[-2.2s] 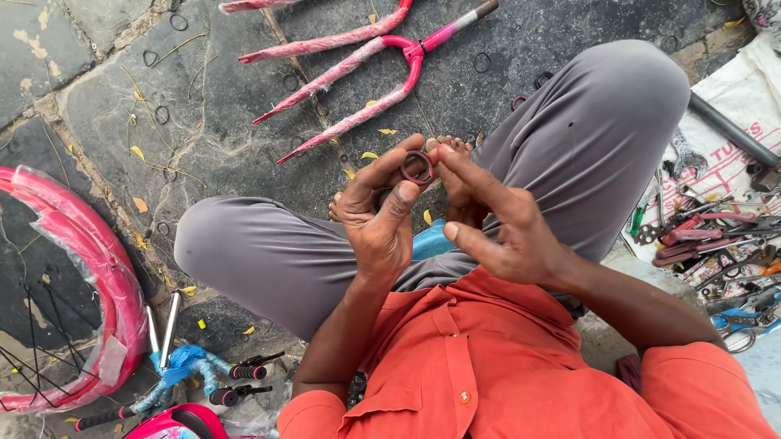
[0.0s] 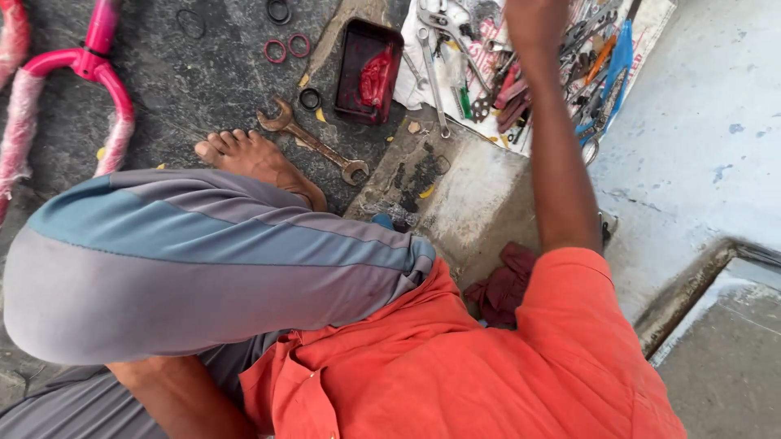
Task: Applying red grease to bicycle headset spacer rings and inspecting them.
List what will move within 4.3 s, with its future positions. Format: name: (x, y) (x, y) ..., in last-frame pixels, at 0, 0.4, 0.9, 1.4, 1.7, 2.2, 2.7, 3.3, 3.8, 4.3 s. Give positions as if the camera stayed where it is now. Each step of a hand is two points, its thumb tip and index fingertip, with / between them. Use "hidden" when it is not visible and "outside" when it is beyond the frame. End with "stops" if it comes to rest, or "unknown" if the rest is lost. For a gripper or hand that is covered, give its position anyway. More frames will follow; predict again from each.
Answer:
headset bearing ring: hidden hidden hidden (142, 302) (130, 296) (103, 309) (74, 320) (76, 313) (77, 308) (67, 410)
left hand: (118, 255)/(136, 228) (152, 256)/(167, 228) (105, 292)/(115, 256) (85, 307)/(105, 271) (73, 304)/(98, 279) (50, 316)/(69, 280) (41, 330)/(60, 315) (59, 324)/(80, 292) (45, 335)/(44, 314) (63, 437)/(34, 426)

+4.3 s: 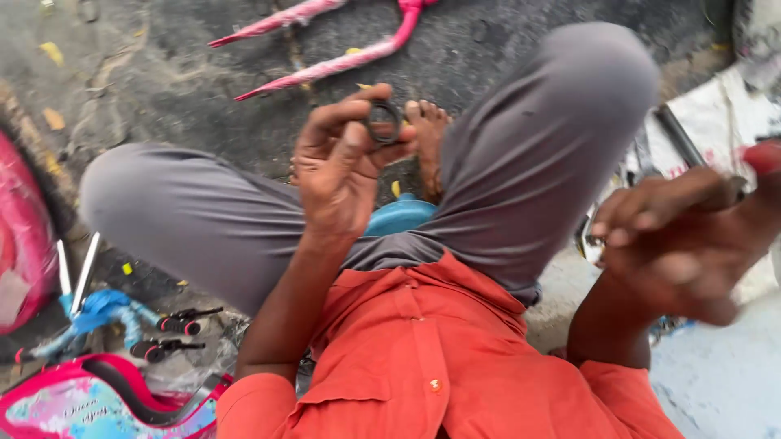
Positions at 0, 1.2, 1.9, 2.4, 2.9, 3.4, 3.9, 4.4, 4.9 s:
headset bearing ring: (383, 121) (395, 148) (396, 149) (400, 152) (399, 148) (405, 149) (419, 154) (409, 143) (417, 139)
left hand: (357, 133)/(359, 109) (385, 176)/(378, 148) (384, 174)/(380, 148) (387, 177)/(381, 148) (388, 175)/(383, 147) (396, 177)/(388, 138) (397, 174)/(404, 140) (401, 168)/(395, 138) (402, 164)/(399, 136)
right hand: (666, 257)/(742, 155) (413, 247)/(423, 176) (416, 249)/(427, 170) (417, 248)/(432, 168) (423, 246)/(435, 165) (436, 233)/(441, 166) (442, 219)/(446, 135) (426, 237)/(447, 164) (428, 236)/(451, 146)

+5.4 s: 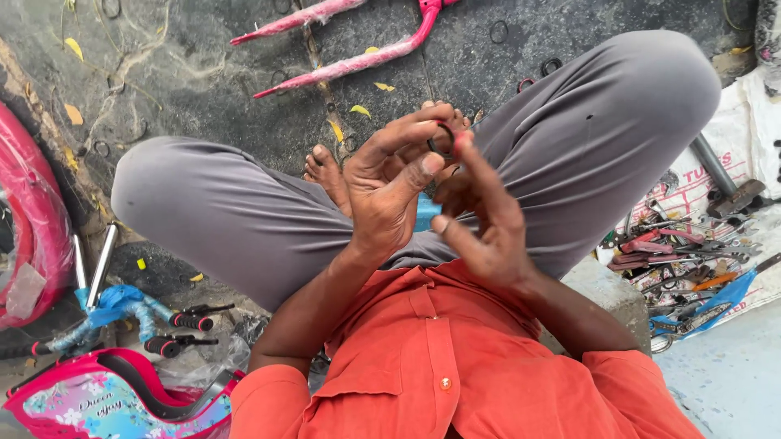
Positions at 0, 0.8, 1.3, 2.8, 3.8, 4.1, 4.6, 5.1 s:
headset bearing ring: (443, 140) (441, 137) (405, 111) (455, 158) (449, 132) (457, 137) (458, 132) (464, 136)
left hand: (432, 167)/(426, 138) (433, 163)/(423, 128) (374, 135)/(375, 114) (430, 178)/(442, 142) (436, 157)/(436, 128) (437, 157)/(438, 136) (444, 159)/(440, 127) (449, 160)/(446, 129)
right hand: (441, 225)/(469, 147) (442, 213)/(478, 143) (742, 150)/(750, 152) (469, 236)/(493, 161) (466, 242)/(480, 162) (450, 227)/(474, 148) (458, 232)/(477, 158) (460, 215)/(486, 141)

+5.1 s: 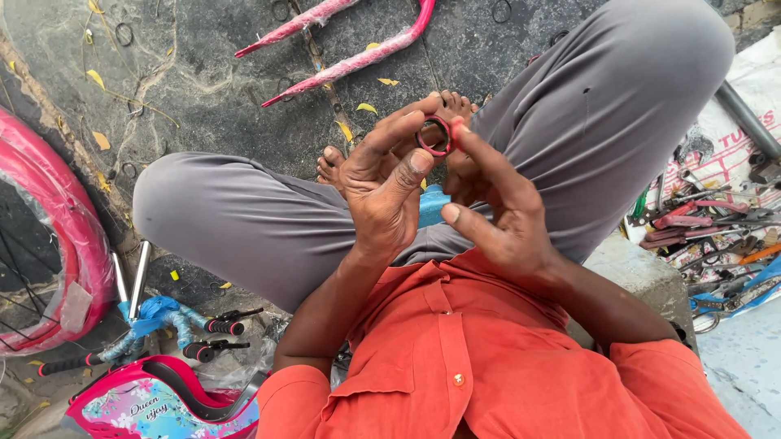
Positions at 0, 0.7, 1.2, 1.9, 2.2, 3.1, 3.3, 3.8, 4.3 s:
headset bearing ring: (434, 135) (465, 168) hidden hidden hidden hidden hidden hidden hidden
headset bearing ring: (566, 45) (566, 45) (566, 45) (566, 45) (566, 45) (566, 45) (566, 45) (544, 71) (508, 114)
black tub of red grease: (616, 123) (616, 123) (616, 123) (616, 123) (605, 130) (584, 128) (584, 128) (584, 128) hidden
left hand: (424, 162)/(414, 131) (421, 163)/(437, 106) (209, 139)/(242, 109) (251, 106)/(291, 95) (262, 90)/(308, 89) (273, 92)/(312, 81) (285, 94)/(325, 84) (275, 96)/(310, 82) (470, 160)/(506, 111)
right hand: (447, 214)/(461, 137) (464, 196)/(531, 102) (625, 34)/(656, 15) (655, 99)/(687, 69) (613, 187)/(625, 143) (624, 135)/(632, 102) (599, 57)/(612, 48) (568, 26)/(579, 30) (527, 196)/(587, 134)

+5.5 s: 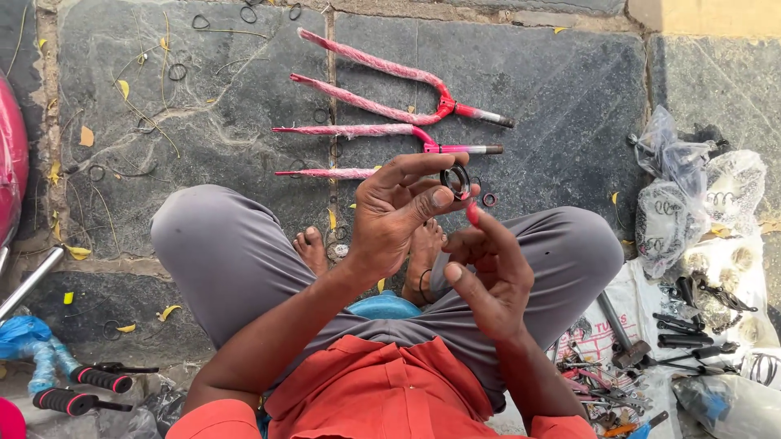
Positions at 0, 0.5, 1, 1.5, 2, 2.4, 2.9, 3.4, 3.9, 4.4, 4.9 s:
headset bearing ring: (455, 182) (458, 184) (453, 182) (448, 180) (439, 175) (434, 178) (450, 200) (433, 177) (424, 152) (421, 143) (430, 185)
left hand: (442, 198)/(448, 163) (449, 203)/(452, 162) (444, 198)/(445, 163) (446, 200)/(446, 169) (441, 197)/(442, 164) (444, 202)/(441, 164) (462, 227)/(471, 194) (444, 198)/(444, 174) (407, 166)/(400, 141) (402, 161)/(395, 137) (426, 197)/(432, 164)
right hand: (449, 268)/(476, 209) (452, 255)/(482, 193) (440, 257)/(476, 200) (434, 250)/(470, 181) (433, 265)/(464, 191) (438, 244)/(470, 190) (469, 252)/(472, 213) (446, 264)/(473, 190) (553, 297)/(551, 281) (533, 304)/(525, 287) (628, 343)/(632, 259)

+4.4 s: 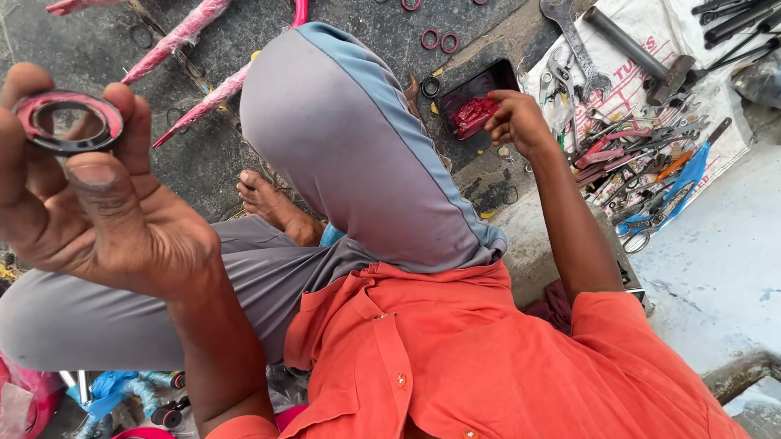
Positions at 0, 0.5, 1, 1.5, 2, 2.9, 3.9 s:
headset bearing ring: (70, 121) (154, 160) (153, 194) (166, 165) (173, 163) (208, 161) (447, 18)
left hand: (86, 160)/(40, 133) (139, 207)/(103, 150) (162, 238)/(128, 200) (181, 205)/(133, 168) (193, 203)/(140, 152) (223, 201)/(169, 140) outside/(51, 124)
right hand: (502, 111)/(487, 95) (552, 201)/(511, 70) (327, 271)/(266, 173) (309, 254)/(249, 157) (300, 247)/(246, 154) (292, 197)/(261, 113) (438, 28)/outside

